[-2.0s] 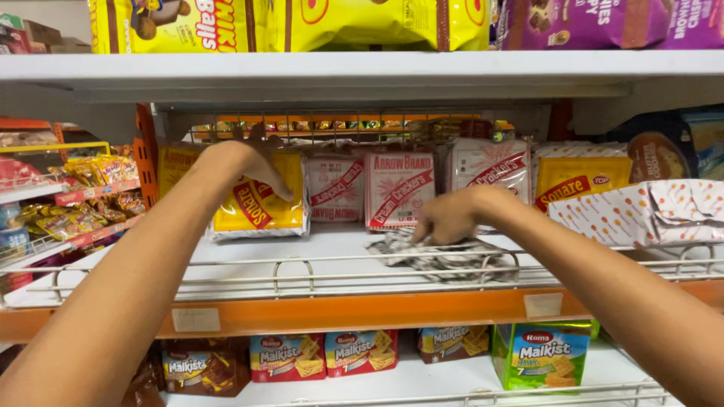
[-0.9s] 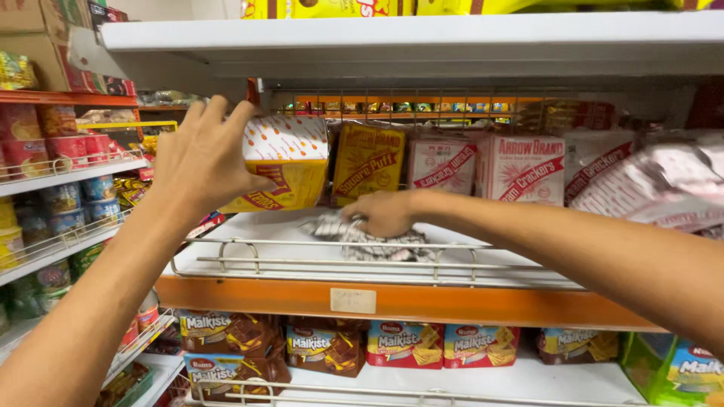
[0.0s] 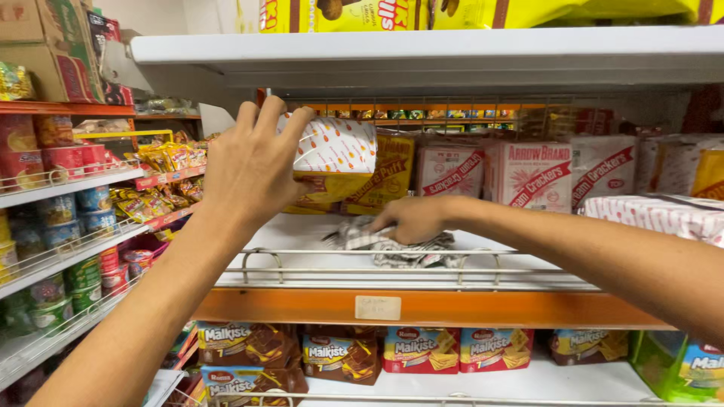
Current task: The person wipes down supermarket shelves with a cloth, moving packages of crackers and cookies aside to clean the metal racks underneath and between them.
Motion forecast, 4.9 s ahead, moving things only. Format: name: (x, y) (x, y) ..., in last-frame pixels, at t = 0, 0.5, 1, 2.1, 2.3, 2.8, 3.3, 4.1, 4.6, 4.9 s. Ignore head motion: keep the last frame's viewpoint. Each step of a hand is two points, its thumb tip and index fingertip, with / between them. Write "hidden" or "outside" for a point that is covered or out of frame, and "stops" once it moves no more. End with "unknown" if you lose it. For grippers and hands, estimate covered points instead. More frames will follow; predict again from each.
yellow Square Puff pack: (328, 164) (494, 158) (512, 200) (505, 205) stops
white TOP Cream Crackers pack: (656, 219) (656, 219) (683, 238) (618, 191) (608, 184) (582, 187) (621, 180) (620, 179) (607, 186) (643, 185)
left hand: (306, 184)/(308, 113) (450, 181)/(494, 109) (532, 214)/(500, 135) (638, 118)/(604, 139) (624, 157)/(593, 135) (578, 167)/(565, 113) (605, 205)/(631, 129) (622, 230)/(668, 171) (658, 222)/(615, 169) outside/(671, 135)
right hand: (396, 236)/(370, 232) (708, 237)/(676, 176) outside/(688, 199) (666, 189)/(671, 165) (646, 161)/(628, 134) (601, 145)/(594, 131) outside/(708, 150) outside outside outside

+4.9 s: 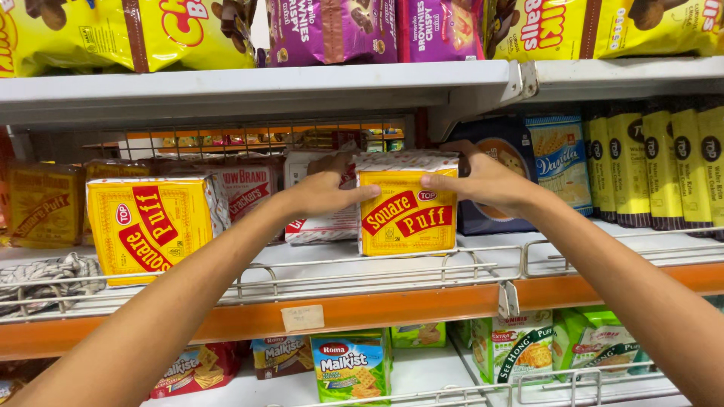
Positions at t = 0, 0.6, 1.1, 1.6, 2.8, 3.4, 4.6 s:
yellow Square Puff pack: (156, 228) (156, 228) (156, 228) (156, 228) (156, 228) (159, 227) (393, 189)
yellow Square Puff pack: (407, 207) (426, 203) (424, 207) (428, 207) (428, 205) (425, 204) (460, 194)
left hand: (376, 194)/(353, 152) (375, 193)/(356, 145) (366, 200)/(343, 161) (328, 250)/(345, 158) (206, 218)/(192, 139) (135, 225)/(142, 195) (390, 193)/(395, 100)
right hand: (426, 177)/(438, 151) (444, 168)/(448, 182) (440, 207)/(447, 186) (439, 204)/(470, 142) (452, 211)/(490, 128) (439, 230)/(462, 146) (468, 233)/(473, 155)

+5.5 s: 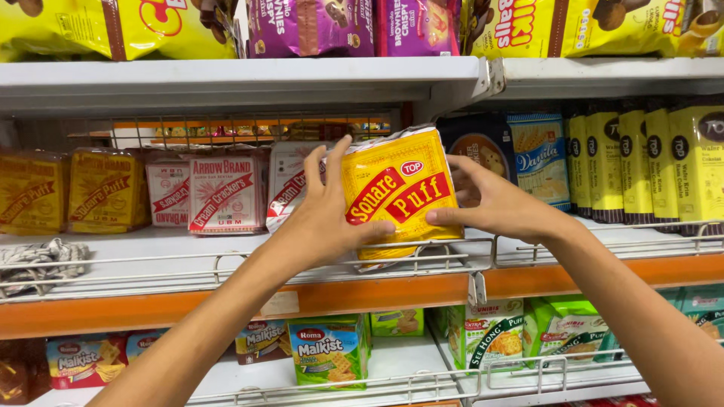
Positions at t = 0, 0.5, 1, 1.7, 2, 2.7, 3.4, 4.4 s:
black-and-white checkered cloth: (41, 266) (41, 266) (41, 266) (104, 267) (183, 266) (224, 255) (186, 254) (174, 262)
yellow Square Puff pack: (398, 194) (409, 199) (411, 204) (430, 200) stops
left hand: (394, 232)/(345, 133) (386, 237)/(396, 151) (350, 193)/(331, 122) (168, 241)/(158, 241) (207, 232)/(213, 236) (176, 226)/(158, 252) (169, 230)/(157, 261) (177, 235)/(159, 266)
right hand: (434, 211)/(439, 161) (437, 229)/(446, 170) (447, 212)/(449, 173) (306, 173)/(307, 161) (216, 239)/(220, 232) (303, 251)/(292, 250) (270, 247)/(257, 249) (236, 240)/(269, 243)

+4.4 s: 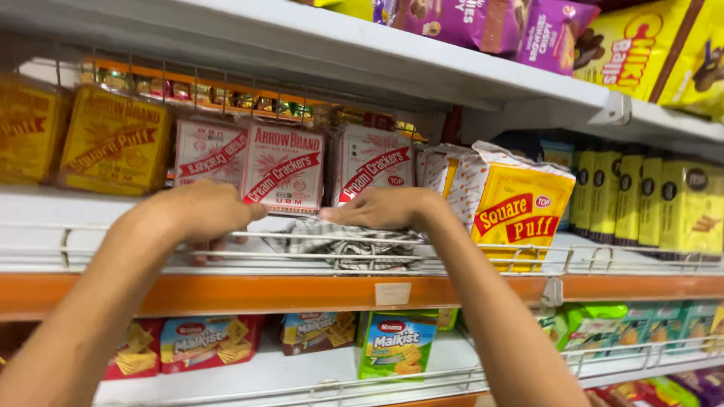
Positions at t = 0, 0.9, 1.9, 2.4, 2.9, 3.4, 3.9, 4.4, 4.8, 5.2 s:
black-and-white checkered cloth: (345, 243) (397, 229) (712, 229) (641, 243) (598, 243) (563, 238) (614, 238) (570, 234) (561, 240) (629, 240)
left hand: (264, 207)/(232, 240) (261, 192)/(229, 232) (461, 230)/(470, 220) (615, 252)/(614, 227) (603, 251)/(610, 229) (596, 253)/(598, 231) (597, 249)/(599, 229) (604, 248)/(612, 231) (594, 257)/(604, 231) (581, 256)/(596, 230)
right hand: (326, 220)/(341, 225) (383, 230)/(362, 226) (574, 252)/(583, 214) (557, 222)/(536, 216) (536, 239)/(517, 236) (524, 236)/(507, 227) (555, 241)/(535, 241) (529, 233)/(508, 228) (520, 236)/(497, 226) (584, 239)/(568, 242)

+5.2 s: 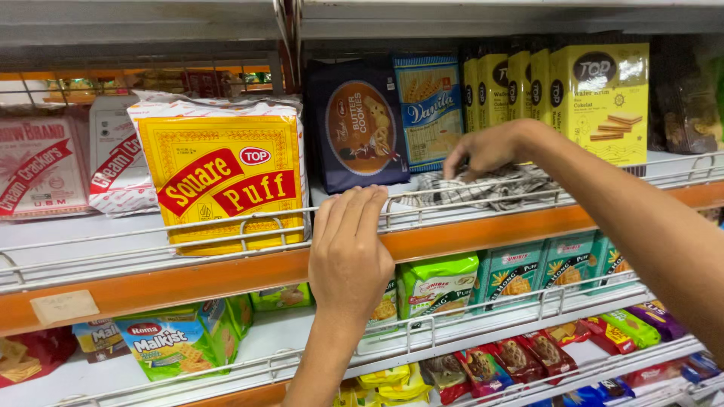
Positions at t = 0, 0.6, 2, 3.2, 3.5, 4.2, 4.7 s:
black-and-white checkered cloth: (481, 190) (455, 185) outside outside outside outside outside
row of yellow TOP wafer packs: (575, 107) (575, 107) (581, 120) (570, 122) (564, 128) (551, 123) (551, 123)
left hand: (370, 228)/(379, 192) (376, 228)/(392, 193) (577, 131)/(508, 97) (588, 137)/(549, 134) (598, 129)/(551, 134) (673, 153)/(656, 153) (679, 128)/(657, 136)
right hand: (458, 193)/(446, 198) (435, 192)/(427, 178) (689, 129)/(671, 99) (597, 117)/(560, 128) (628, 92)/(580, 121) (666, 173)/(636, 168) (613, 169)/(588, 158)

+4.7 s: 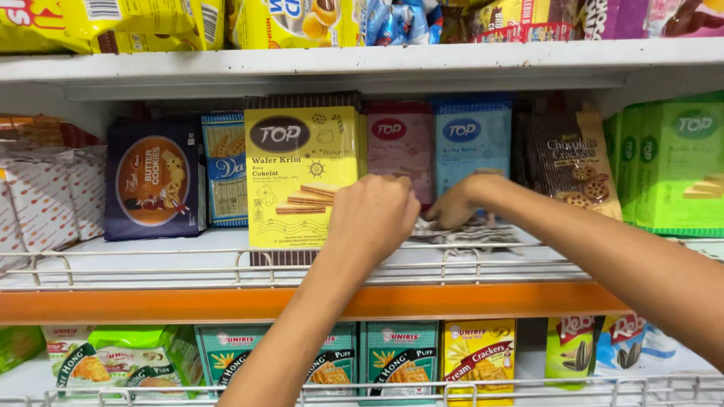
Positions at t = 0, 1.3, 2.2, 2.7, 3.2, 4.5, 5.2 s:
black-and-white checkered cloth: (466, 234) (472, 220) (494, 231) (495, 244) (503, 235) outside (538, 224)
left hand: (415, 196)/(400, 203) (419, 221)/(416, 224) (405, 215)/(408, 198) (434, 200)/(413, 209) (438, 216)/(411, 247) (599, 219)/(533, 236) (470, 213)/(443, 215)
right hand: (436, 236)/(435, 219) (466, 224)/(467, 218) (478, 245)/(462, 237) (502, 256)/(480, 256) (505, 248)/(484, 244) (611, 239)/(575, 238) (481, 227)/(458, 223)

